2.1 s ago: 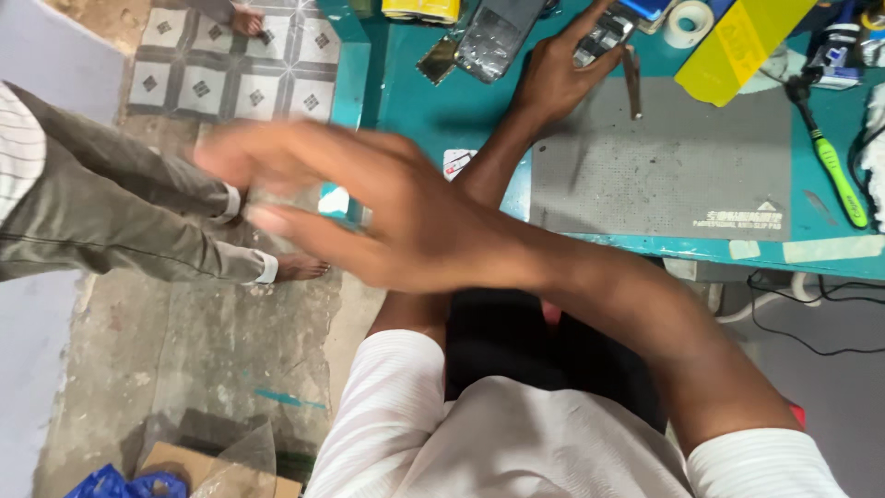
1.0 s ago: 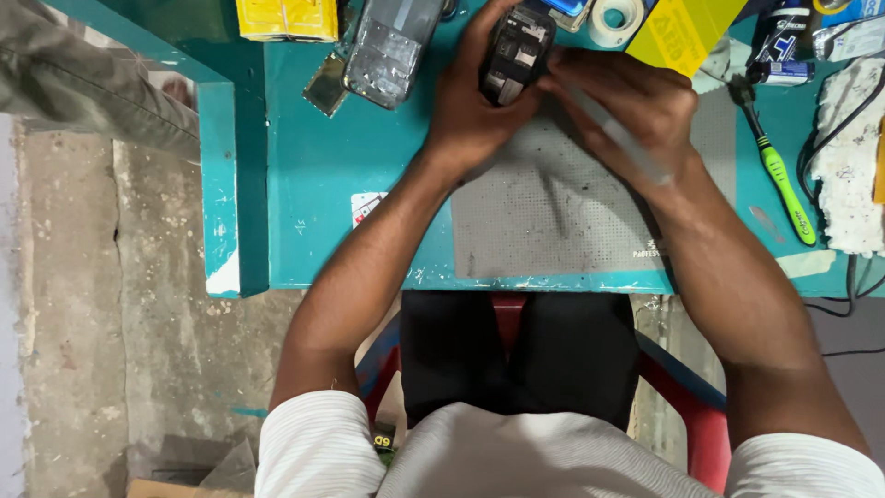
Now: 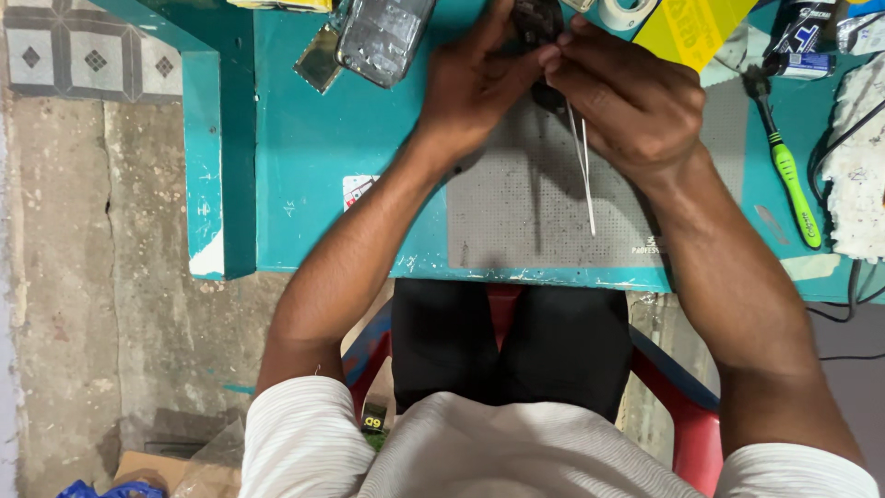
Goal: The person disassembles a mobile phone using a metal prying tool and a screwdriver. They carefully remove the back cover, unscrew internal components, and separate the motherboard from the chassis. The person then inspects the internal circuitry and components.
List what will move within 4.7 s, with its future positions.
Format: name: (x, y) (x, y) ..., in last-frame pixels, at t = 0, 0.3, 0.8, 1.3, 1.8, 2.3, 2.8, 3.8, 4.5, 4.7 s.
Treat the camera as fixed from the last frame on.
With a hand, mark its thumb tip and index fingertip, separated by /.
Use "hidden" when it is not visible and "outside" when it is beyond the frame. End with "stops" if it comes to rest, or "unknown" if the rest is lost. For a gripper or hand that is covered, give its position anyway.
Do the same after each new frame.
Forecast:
black mobile phone without back cover: (541, 39) (544, 43) (512, 77) (506, 87) (500, 83) (496, 82) (507, 67) (518, 55) (516, 58) (519, 64)
long metal tweezers: (581, 155) (588, 149) (598, 134) (594, 131) (615, 136) (650, 102) (605, 145) (577, 158) (588, 159) (602, 153)
left hand: (536, 60)/outside (547, 66)/outside (516, 44)/(520, 31) (514, 47)/(518, 44) (478, 31)/(511, 52) (465, 20)/(519, 56) (487, 17)/(502, 26) (520, 60)/(515, 42) (530, 75)/(520, 58) (535, 76)/(521, 66)
right hand: (545, 60)/(552, 63) (549, 63)/(559, 58) (552, 66)/(538, 56) (551, 66)/(535, 64) (534, 83)/(538, 71) (539, 79)/(553, 62) (535, 79)/(540, 75) (532, 92)/(527, 85) (524, 95)/(528, 89) (533, 85)/(531, 87)

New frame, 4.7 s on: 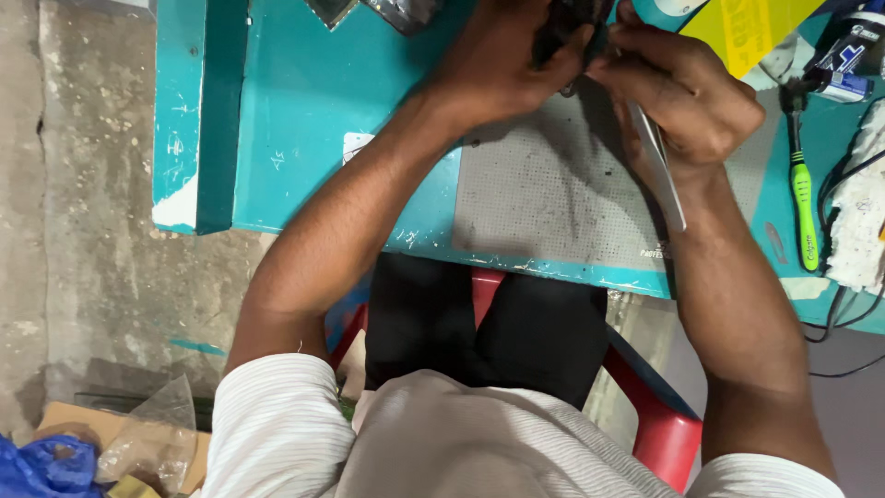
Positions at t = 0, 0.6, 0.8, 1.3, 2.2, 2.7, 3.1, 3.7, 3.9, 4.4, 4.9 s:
black mobile phone without back cover: (570, 24) (586, 3) (587, 4) outside outside (594, 1) (596, 7) (614, 7) stops
long metal tweezers: (649, 141) (634, 131) (632, 127) (620, 129) (622, 134) (652, 121) (654, 122) (628, 141) (628, 191) (698, 116) (667, 127)
left hand: (586, 41)/(570, 26) (596, 50)/outside (602, 36)/(580, 4) (610, 50)/(587, 6) (612, 51)/(589, 25) (609, 14)/(594, 12) (621, 36)/(588, 27) (613, 55)/(594, 22) (611, 53)/(604, 15) (601, 31)/outside (610, 27)/(586, 2)
right hand: (599, 52)/(599, 54) (566, 88)/(583, 56) (565, 88)/(583, 56) (561, 84)/(585, 53) (568, 79)/(595, 59) (588, 80)/(607, 51) (592, 86)/(609, 58) (575, 89)/(601, 63) (580, 115)/(611, 105) (620, 62)/(662, 33) (611, 48)/(634, 49)

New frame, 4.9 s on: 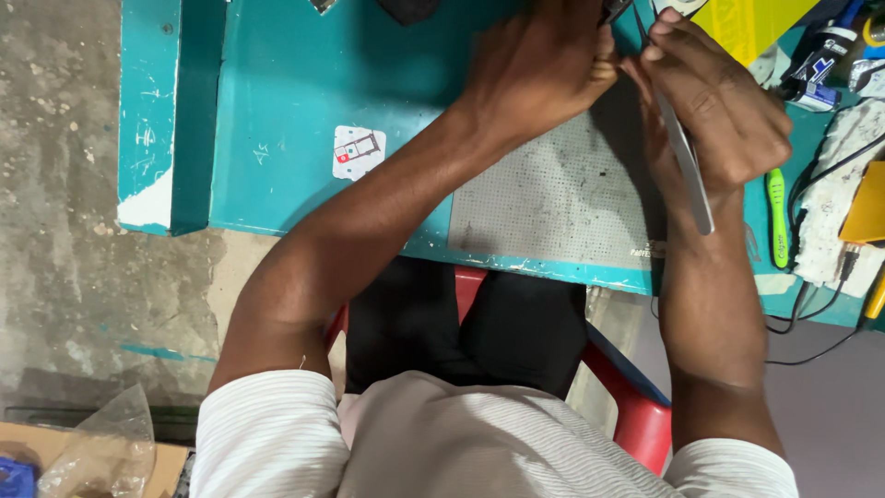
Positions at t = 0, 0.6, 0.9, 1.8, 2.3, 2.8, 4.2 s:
black mobile phone without back cover: (613, 8) (605, 7) (603, 9) (596, 16) (586, 14) (581, 18) (583, 26)
long metal tweezers: (675, 130) (632, 137) (610, 136) (731, 76) (742, 72) (697, 126) (701, 119)
left hand: (608, 34)/(587, 8) (602, 55)/(591, 20) (599, 55)/(589, 24) (597, 34)/(581, 41) (605, 24)/(585, 10) (603, 30)/(584, 8) (601, 34)/(586, 8)
right hand: (624, 52)/(650, 54) (617, 56)/(614, 41) (606, 41)/(606, 31) (655, 23)/(664, 34) (656, 25)/(668, 33) (636, 53)/(643, 59) (637, 62)/(641, 62)

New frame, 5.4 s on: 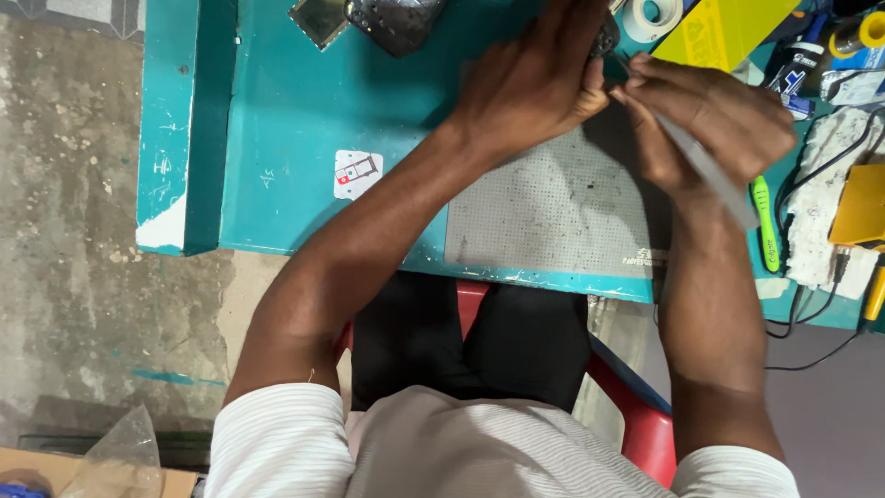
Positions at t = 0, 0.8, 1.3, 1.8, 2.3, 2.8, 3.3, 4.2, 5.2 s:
black mobile phone without back cover: (603, 35) (588, 28) (586, 27) (582, 35) (582, 38) (591, 48) (596, 60) (605, 65) (588, 45)
long metal tweezers: (689, 147) (704, 118) (708, 101) (687, 130) (682, 138) (735, 153) (700, 153) (648, 169) (712, 108)
left hand: (598, 69)/outside (584, 62)/outside (586, 55)/outside (586, 57)/outside (591, 57)/(586, 9) (586, 69)/(598, 12) (579, 79)/(592, 8) (597, 87)/(596, 15) (588, 62)/(571, 27)
right hand: (625, 78)/(632, 78) (619, 73)/(633, 74) (620, 61)/(641, 62) (609, 77)/(621, 81) (606, 87)/(615, 82) (647, 101)/(669, 97) (622, 97)/(639, 86) (624, 91)/(611, 91) (620, 69)/(632, 69)

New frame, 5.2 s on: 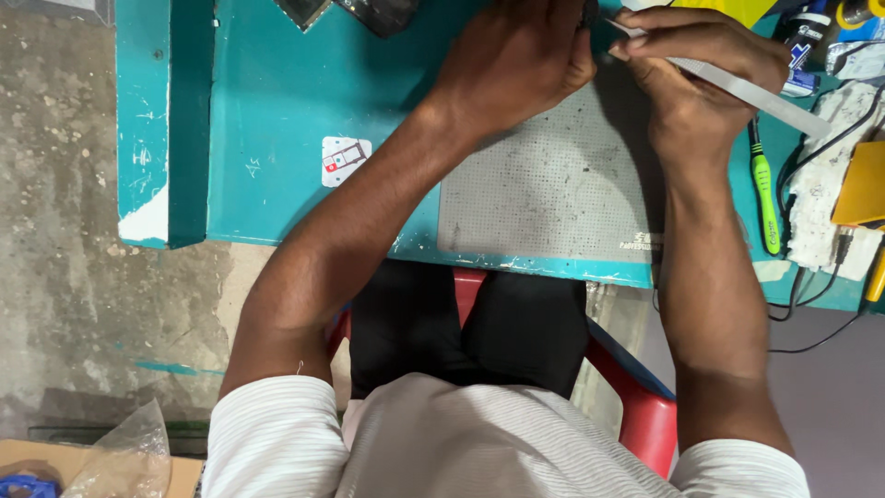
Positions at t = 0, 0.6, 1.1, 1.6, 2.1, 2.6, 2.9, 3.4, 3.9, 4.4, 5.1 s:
black mobile phone without back cover: (589, 17) (588, 20) (591, 17) (592, 18) (588, 20) (602, 22) (593, 13) (610, 41) (606, 91) (620, 103) (618, 70)
long metal tweezers: (722, 80) (667, 150) (646, 155) (728, 89) (735, 70) (672, 152) (698, 117) (701, 105) (748, 84) (742, 82) (753, 82)
left hand: (590, 36)/outside (594, 46)/(578, 6) (597, 50)/outside (590, 42)/outside (584, 44)/outside (599, 43)/(587, 9) (563, 65)/(586, 19) (602, 66)/(612, 10) (602, 113)/(622, 61) (614, 134)/(629, 84) (599, 110)/(608, 36)
right hand: (622, 40)/(635, 40) (601, 68)/(614, 79) (602, 54)/(601, 67) (629, 46)/(638, 48) (633, 37)/(647, 41) (628, 59)/(622, 66) (642, 48)/(643, 52) (634, 56)/(657, 19) (658, 68)/(671, 36) (678, 78)/(684, 53) (684, 76)/(667, 51)

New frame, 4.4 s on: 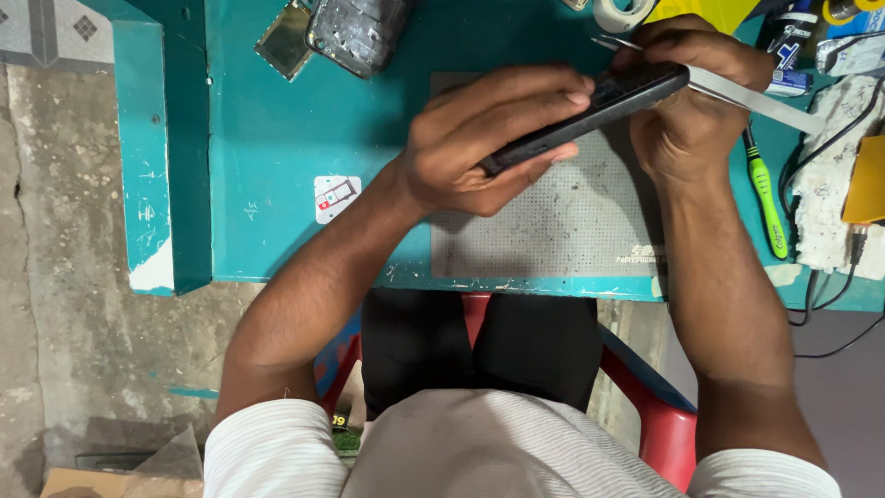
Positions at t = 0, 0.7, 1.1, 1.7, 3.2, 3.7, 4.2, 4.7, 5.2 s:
black mobile phone without back cover: (586, 118) (582, 85) (574, 74) (576, 76) (570, 45) (569, 77) (493, 26) (526, 55) (528, 59)
long metal tweezers: (716, 86) (727, 86) (728, 80) (719, 80) (731, 82) (729, 81) (716, 90) (695, 153) (728, 106)
left hand: (578, 151)/(579, 105) (562, 128)/(558, 58) (553, 107)/(557, 46) (556, 106)/(559, 46) (546, 108)/(537, 21) (547, 100)/(551, 28) (517, 52)/(507, 47) (537, 77)/(516, 51) (543, 74)/(524, 34)
right hand: (649, 86)/(656, 60) (653, 85)/(638, 59) (646, 87)/(631, 62) (640, 81)/(628, 62) (649, 65)/(636, 63) (644, 63)/(638, 59) (624, 58)/(649, 55) (599, 92)/(639, 81) (629, 56)/(649, 55)

